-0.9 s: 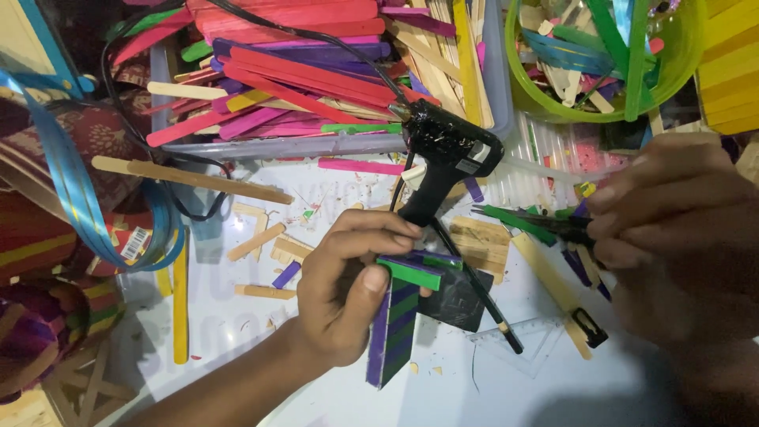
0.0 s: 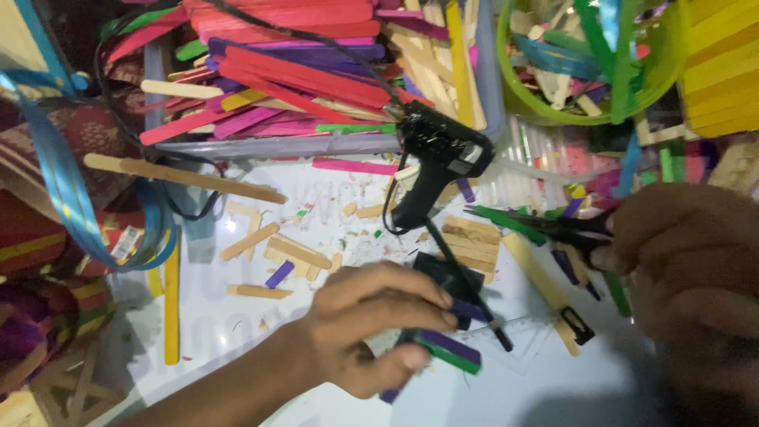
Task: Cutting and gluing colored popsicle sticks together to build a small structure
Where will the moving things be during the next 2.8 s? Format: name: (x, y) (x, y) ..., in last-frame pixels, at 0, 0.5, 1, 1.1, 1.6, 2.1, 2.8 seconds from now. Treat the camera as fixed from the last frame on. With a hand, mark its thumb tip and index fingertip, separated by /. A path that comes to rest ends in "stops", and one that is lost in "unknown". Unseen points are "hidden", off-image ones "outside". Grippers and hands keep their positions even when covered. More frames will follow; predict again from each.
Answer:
purple and green striped popsicle stick structure: (429, 346) (430, 304) (387, 304) (385, 309) (345, 310) (309, 236) (297, 234)
green popsicle stick: (511, 225) (511, 225) (514, 225) (515, 225) (485, 229) (491, 308) (449, 311)
left hand: (422, 354)/(451, 324) (397, 340)/(422, 281) (370, 279)/(399, 250) (370, 275)/(402, 253) (351, 285)/(374, 248) (359, 284)/(366, 243) (457, 319)/(458, 305)
right hand: (625, 227)/(601, 265) (535, 246)/(524, 215) (525, 232)/(527, 228) (530, 245)/(531, 232) (486, 282)/(479, 260) (490, 299)/(491, 270) (467, 321)/(470, 303)

